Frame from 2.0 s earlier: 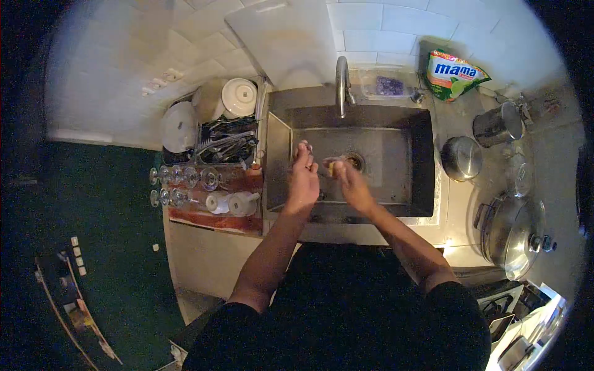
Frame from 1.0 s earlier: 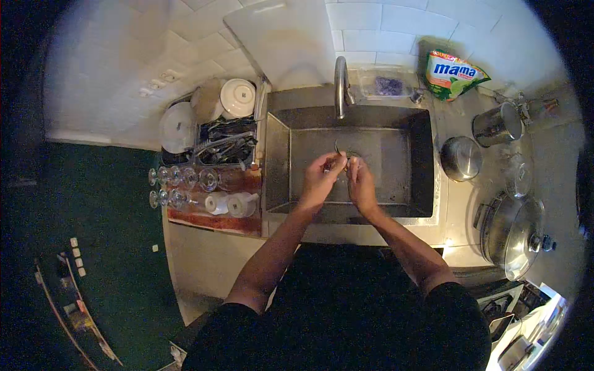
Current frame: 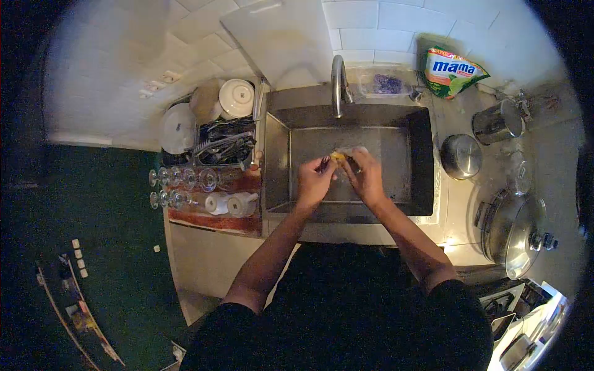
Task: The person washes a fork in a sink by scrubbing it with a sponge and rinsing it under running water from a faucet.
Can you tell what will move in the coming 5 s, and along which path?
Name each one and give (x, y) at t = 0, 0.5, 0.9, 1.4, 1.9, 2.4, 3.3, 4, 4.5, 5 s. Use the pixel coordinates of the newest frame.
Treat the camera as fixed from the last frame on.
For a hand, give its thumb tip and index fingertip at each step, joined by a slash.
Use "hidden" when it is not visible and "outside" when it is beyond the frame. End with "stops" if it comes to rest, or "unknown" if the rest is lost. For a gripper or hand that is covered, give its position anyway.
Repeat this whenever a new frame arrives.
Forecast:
small metal fork: (327, 164) (337, 158) (337, 166) (334, 165) (325, 155) (331, 161) (335, 159) (339, 160) (336, 160) (331, 163)
yellow sponge: (339, 158) (364, 136) (346, 161) (347, 161) (356, 155) (342, 159) (343, 158) (352, 154) (344, 157) hidden
left hand: (335, 162)/(335, 163) (340, 164)/(339, 159) (337, 169)/(338, 165) (325, 168)/(331, 163) (323, 159)/(323, 153) (334, 165)/(330, 161) (337, 164)/(335, 163) (342, 164)/(338, 161) (341, 165)/(338, 162) (344, 156)/(341, 151)
right hand: (345, 162)/(341, 149) (364, 140)/(364, 131) (350, 155)/(344, 158) (352, 158)/(345, 161) (361, 149)/(353, 154) (340, 161)/(344, 154) (345, 158)/(340, 154) (355, 148)/(348, 148) (344, 155)/(337, 158) (344, 162)/(346, 161)

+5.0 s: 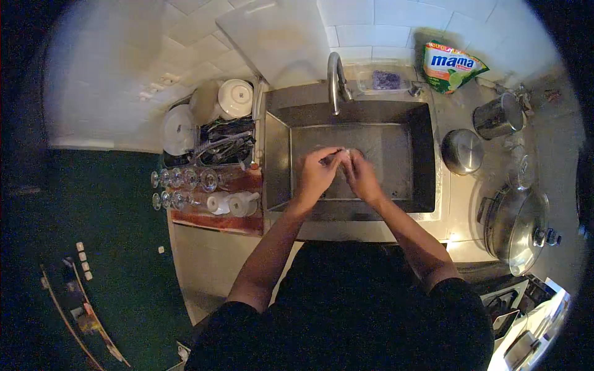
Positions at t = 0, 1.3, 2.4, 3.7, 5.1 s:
small metal fork: (330, 160) (333, 159) (336, 161) (331, 147) (334, 133)
yellow sponge: hidden hidden (349, 148) (391, 73) (391, 73)
left hand: (343, 154)/(340, 148) (341, 152)/(342, 157) (341, 162)/(339, 157) (335, 149)/(333, 145) (327, 121)/(334, 126)
right hand: (343, 159)/(346, 158) (342, 164)/(347, 163) (355, 152)/(356, 143) (342, 122)/(338, 122) (352, 125)/(349, 131)

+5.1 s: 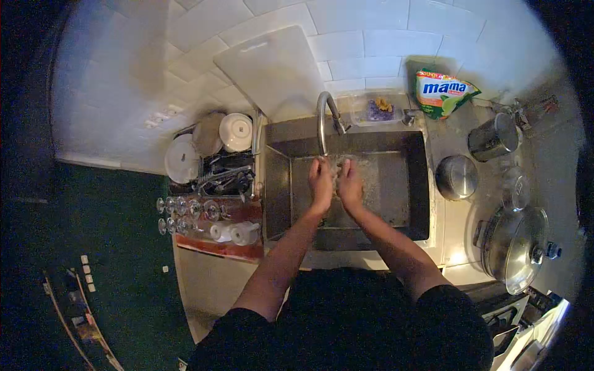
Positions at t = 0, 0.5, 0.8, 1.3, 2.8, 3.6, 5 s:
small metal fork: (328, 168) (325, 180) (327, 179) (339, 172) (336, 172) (337, 175) (325, 188)
left hand: (321, 157)/(328, 161) (315, 168)/(325, 171) (318, 167)/(326, 173) (332, 157)/(338, 169) (325, 162)/(337, 171) (327, 166)/(335, 173) (331, 189)/(328, 185)
right hand: (346, 160)/(344, 164) (331, 160)/(331, 164) (334, 162)/(334, 166) (348, 161)/(345, 170) (347, 164)/(343, 166) (349, 164)/(346, 167) (352, 147)/(352, 139)

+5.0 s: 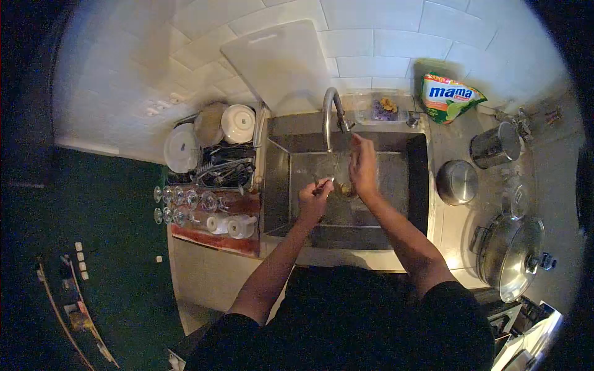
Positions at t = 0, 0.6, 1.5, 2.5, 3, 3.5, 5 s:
small metal fork: (326, 185) (328, 182) (331, 171) (333, 176) (319, 177) (321, 183) (309, 211)
small metal fork: hidden hidden hidden hidden (324, 182) (311, 190) (325, 207)
left hand: (331, 186)/(329, 182) (332, 179)/(334, 178) (321, 162)/(330, 166) (339, 175)/(339, 169) (333, 178)/(332, 174) (325, 186)/(324, 186) (324, 213)/(324, 210)
right hand: (355, 145)/(356, 137) (339, 161)/(340, 162) (345, 154)/(341, 161) (345, 160)/(343, 154) (347, 153)/(351, 133) (361, 152)/(356, 124) (331, 207)/(328, 203)

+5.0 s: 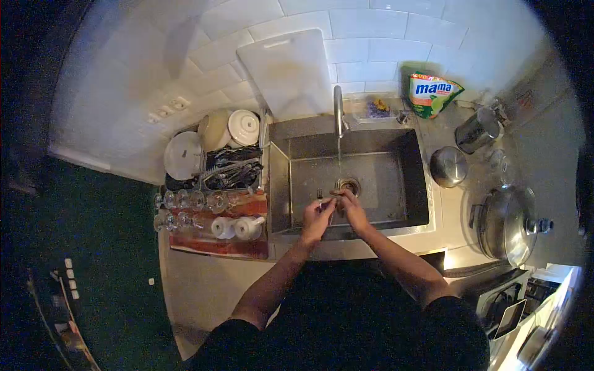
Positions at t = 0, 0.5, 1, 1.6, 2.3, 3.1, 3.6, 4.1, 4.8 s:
small metal fork: (320, 201) (301, 208) (298, 211) (301, 201) (296, 204) (309, 197) stops
small metal fork: (334, 198) (348, 216) (363, 222) (368, 204) (357, 185) (367, 188) (369, 191) (368, 193) (374, 188)
left hand: (335, 201)/(333, 200) (308, 208)/(316, 214) (303, 210)/(313, 219) (306, 200)/(315, 207) (301, 199)/(311, 204) (315, 194)/(324, 199) stops
right hand: (340, 198)/(336, 195) (356, 203)/(350, 205) (364, 216)/(357, 218) (366, 200)/(361, 200) (355, 180)/(348, 183) (365, 183)/(360, 184) (368, 181)/(364, 182) (367, 183)/(363, 186) (372, 183)/(365, 185)

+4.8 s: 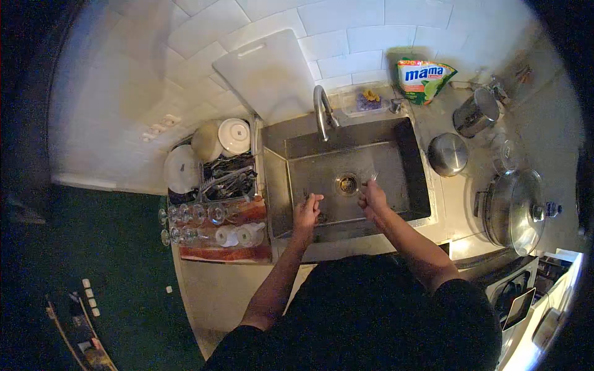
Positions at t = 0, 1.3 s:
small metal fork: (306, 198) (325, 190)
small metal fork: (370, 184) (334, 186)
left hand: (313, 195)/(323, 199) (335, 198)/(332, 193)
right hand: (368, 179)/(361, 182) (338, 188)/(337, 184)

